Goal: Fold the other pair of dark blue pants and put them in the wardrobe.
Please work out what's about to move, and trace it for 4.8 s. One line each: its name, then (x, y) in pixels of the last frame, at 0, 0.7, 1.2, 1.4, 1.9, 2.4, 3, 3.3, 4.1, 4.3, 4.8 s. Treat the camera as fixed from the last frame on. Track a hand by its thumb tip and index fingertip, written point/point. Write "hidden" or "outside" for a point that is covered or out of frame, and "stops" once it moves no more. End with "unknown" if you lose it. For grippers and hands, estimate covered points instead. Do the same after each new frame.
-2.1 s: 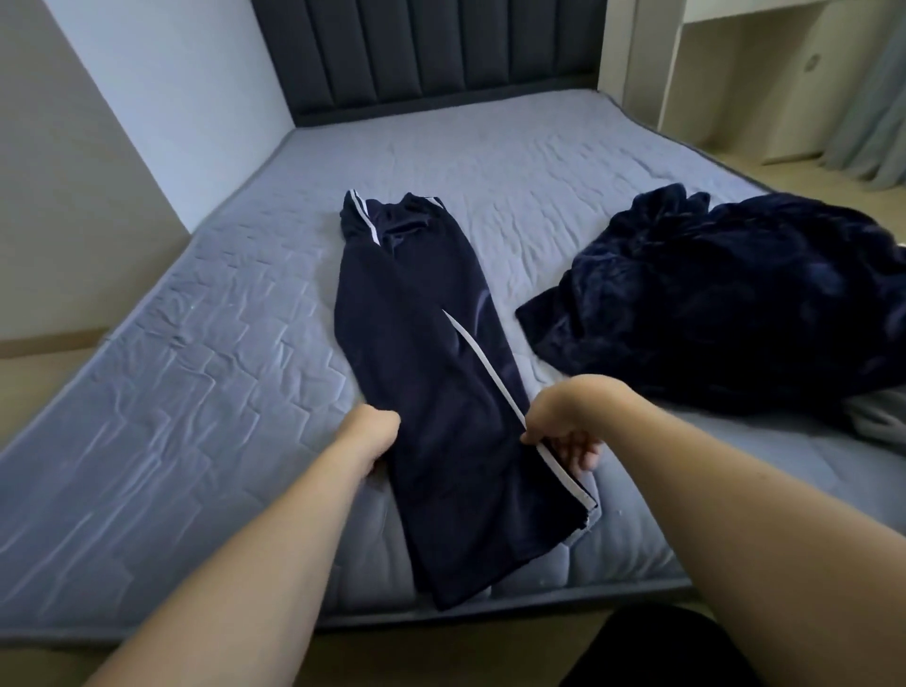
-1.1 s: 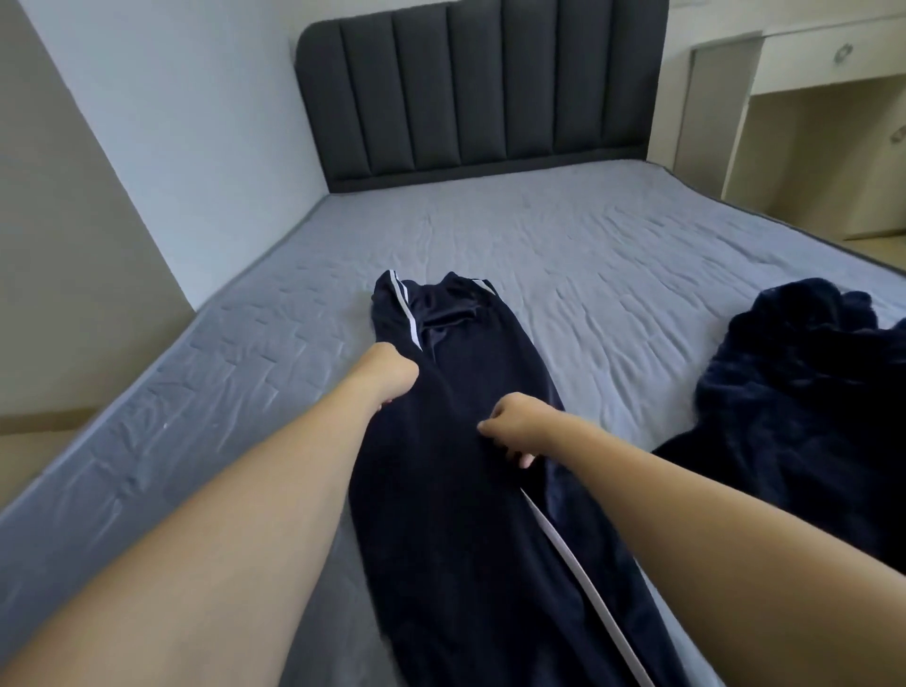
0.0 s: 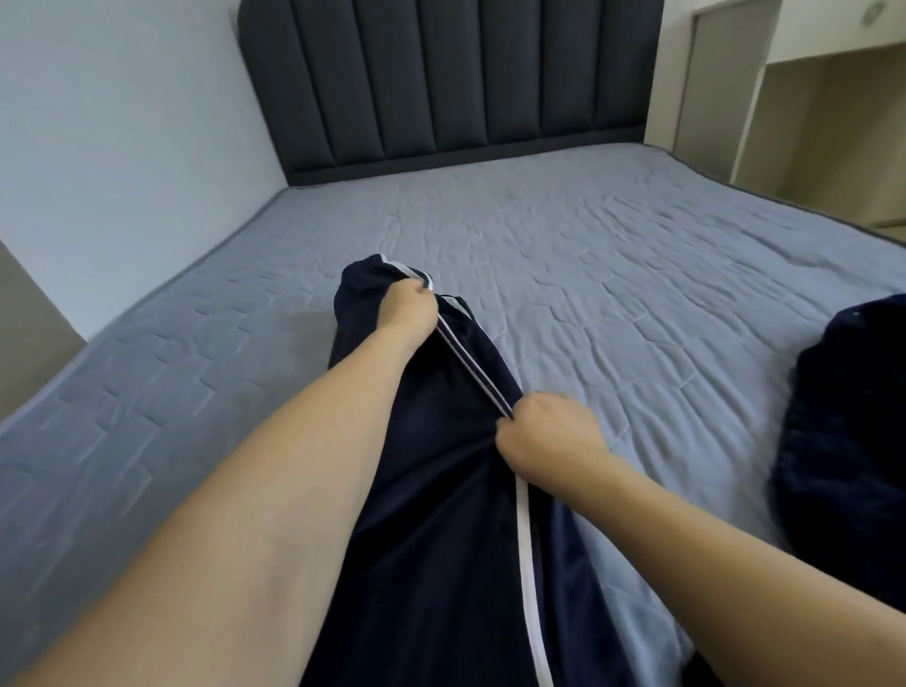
navy track pants with white stripes: (446, 503) (463, 564) outside outside outside outside hidden hidden hidden hidden outside
left hand: (426, 295)/(434, 310) (430, 509)/(412, 458) outside outside outside outside unknown
right hand: (510, 418)/(521, 436) (530, 526)/(566, 504) outside outside outside outside unknown

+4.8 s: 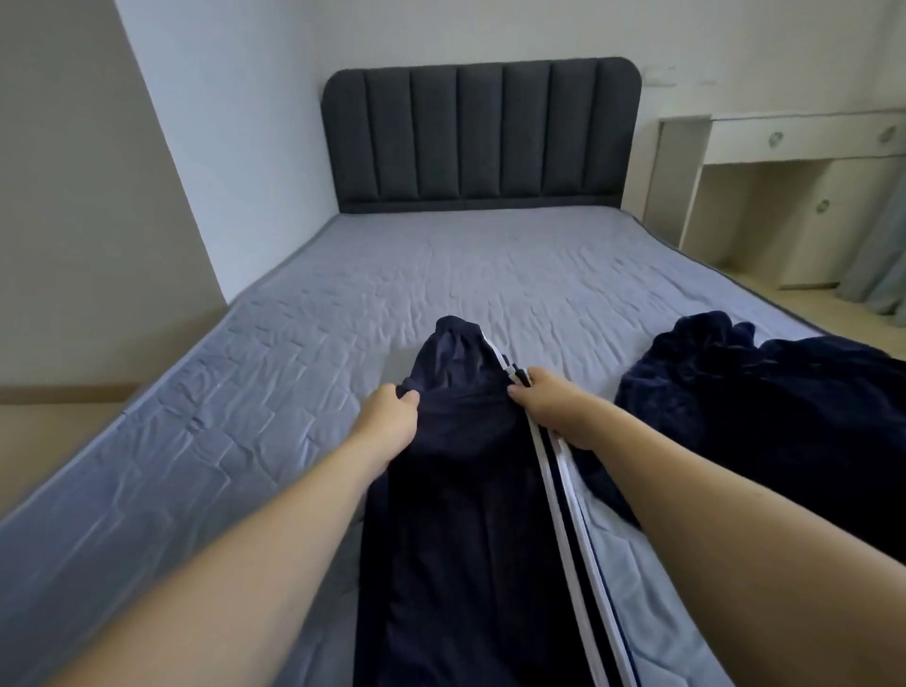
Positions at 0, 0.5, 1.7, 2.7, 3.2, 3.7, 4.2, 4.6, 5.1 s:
navy track pants with white stripes: (474, 517) (455, 406) (455, 407) (456, 413) (457, 408) (454, 411) (474, 426) (469, 448) (462, 461)
left hand: (408, 392)/(407, 404) (409, 308)/(404, 317) (453, 345)/(451, 347) (453, 364)/(466, 358) (461, 347)/(457, 347) (412, 333)/(415, 323) (461, 396)/(447, 370) (417, 415)/(408, 423) (403, 483)/(382, 489)
right hand: (509, 386)/(512, 394) (479, 311)/(482, 316) (483, 341)/(486, 332) (490, 356)/(487, 339) (493, 352)/(491, 338) (486, 337)/(491, 338) (475, 342)/(486, 352) (510, 393)/(517, 403) (510, 486)/(541, 473)

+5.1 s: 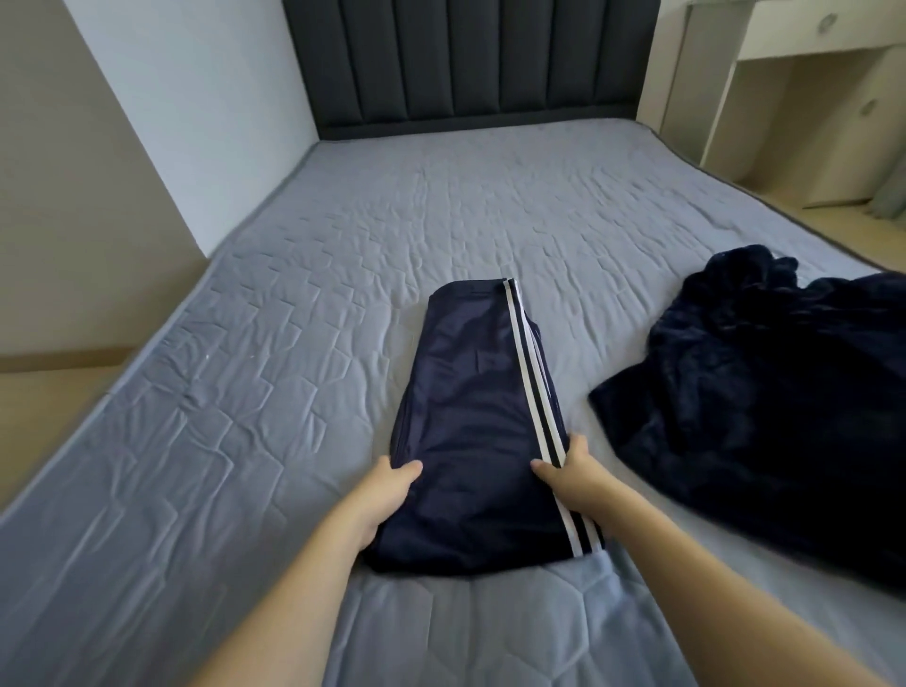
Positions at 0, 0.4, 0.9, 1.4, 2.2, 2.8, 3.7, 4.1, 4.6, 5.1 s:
navy track pants with white stripes: (481, 432) (484, 441) (503, 508) (504, 463) (480, 435) (474, 425) (475, 428) (488, 438) (465, 404) hidden
left hand: (419, 460)/(396, 462) (428, 602)/(431, 496) (387, 623)/(394, 624) (406, 415)/(404, 412) (435, 380)/(442, 392) (414, 474)/(406, 469) (439, 428)/(415, 439) (462, 372)/(451, 381) (412, 329)/(395, 331) unknown
right hand: (535, 458)/(566, 440) (553, 503)/(557, 464) (659, 536)/(625, 569) (565, 410)/(565, 407) (534, 350)/(544, 373) (537, 351)/(545, 372) (527, 349)/(540, 375) (521, 350)/(540, 375) (478, 312)/(482, 328) unknown

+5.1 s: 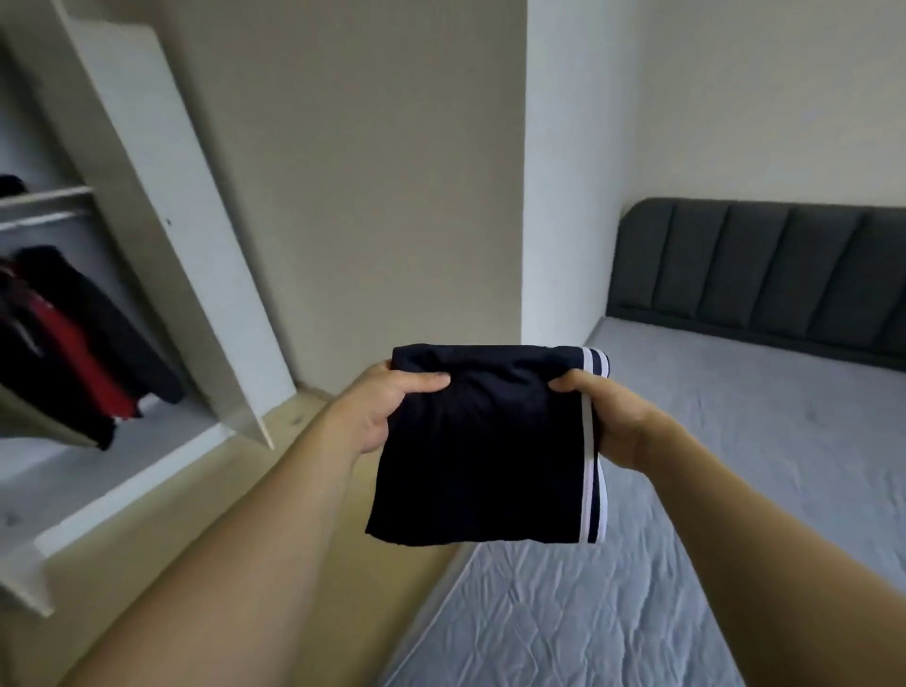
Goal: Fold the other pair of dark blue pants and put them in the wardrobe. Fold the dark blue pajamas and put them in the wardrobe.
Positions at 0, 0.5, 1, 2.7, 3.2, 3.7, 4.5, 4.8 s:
navy track pants with white stripes: (493, 443) (85, 311) outside outside outside outside outside hidden
left hand: (451, 387)/(446, 371) (33, 251)/(47, 253) outside unknown
right hand: (547, 386)/(536, 388) (128, 218)/(147, 234) outside outside outside outside (38, 136)/(47, 120) (85, 136)/(96, 119)

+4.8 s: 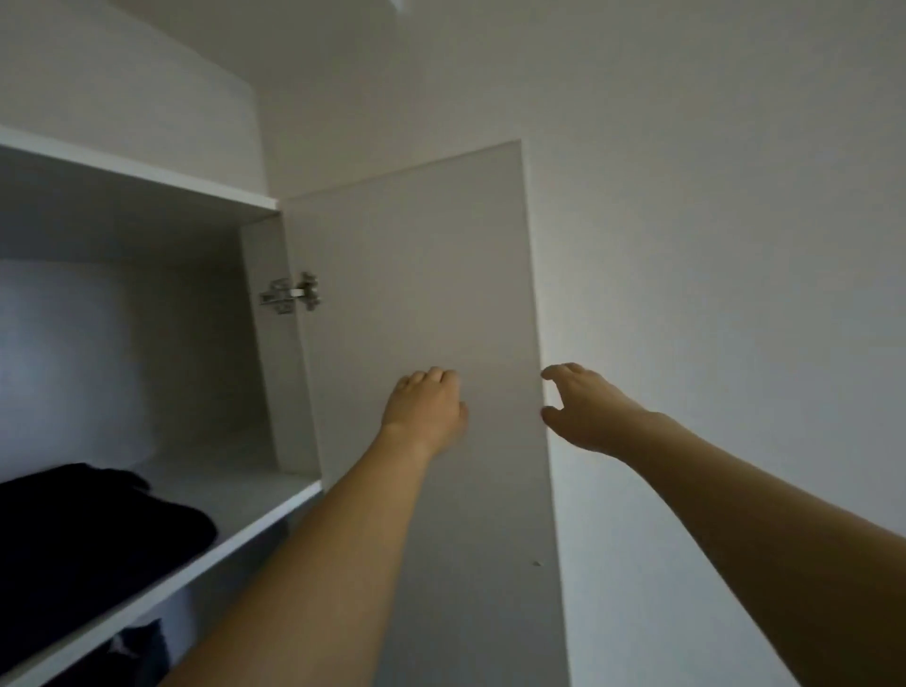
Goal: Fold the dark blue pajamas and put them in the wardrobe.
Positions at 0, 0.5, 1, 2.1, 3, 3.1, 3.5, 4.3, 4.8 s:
left hand: (459, 399)/(446, 386) outside unknown
right hand: (544, 405)/(543, 367) outside unknown

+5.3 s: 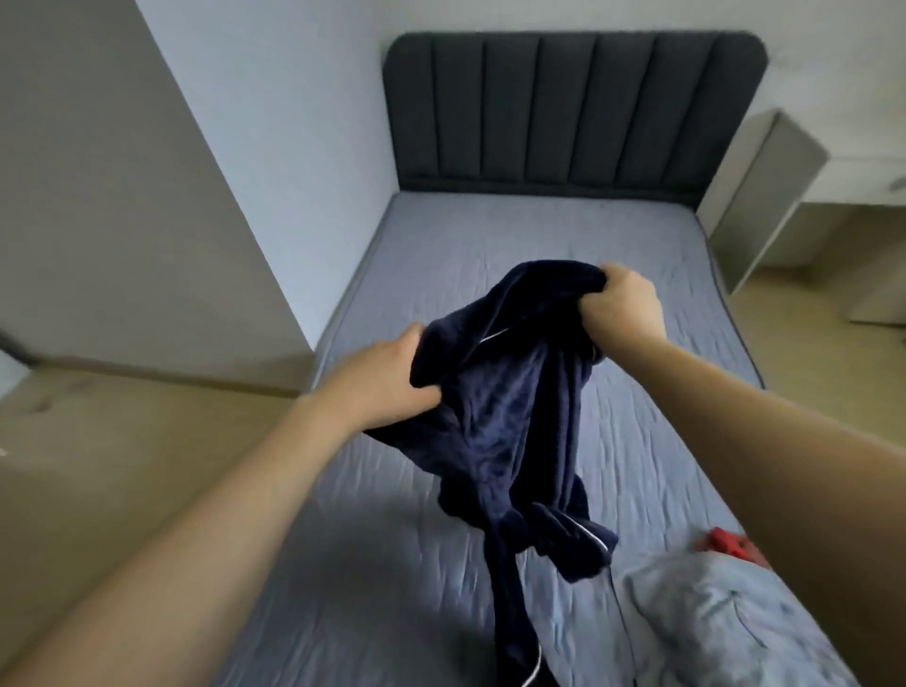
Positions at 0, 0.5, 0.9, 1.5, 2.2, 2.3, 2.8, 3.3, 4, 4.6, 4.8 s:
dark blue velvet pajama top: (510, 404) (397, 307) (444, 501) (442, 580) (463, 614) (468, 613) (419, 557) (366, 498) (543, 442) (568, 567) (568, 593)
left hand: (444, 389)/(425, 341) (165, 180)/(200, 115) (382, 470)/(418, 470) (361, 535)/(361, 524) (376, 606)/(377, 605) (369, 631)/(368, 636) (351, 600)/(351, 607) (374, 310)/(393, 324) (444, 423)/(392, 353) (263, 298)/(278, 298) (374, 403)/(323, 336)
right hand: (595, 305)/(585, 300) (521, 207)/(538, 189) (576, 472)/(584, 454) (428, 499)/(429, 479) (428, 580)/(438, 545) (430, 563)/(430, 532) (407, 456)/(399, 448) (485, 423)/(480, 411) (893, 23)/outside (777, 250)/(763, 255) (755, 272)/(788, 339)

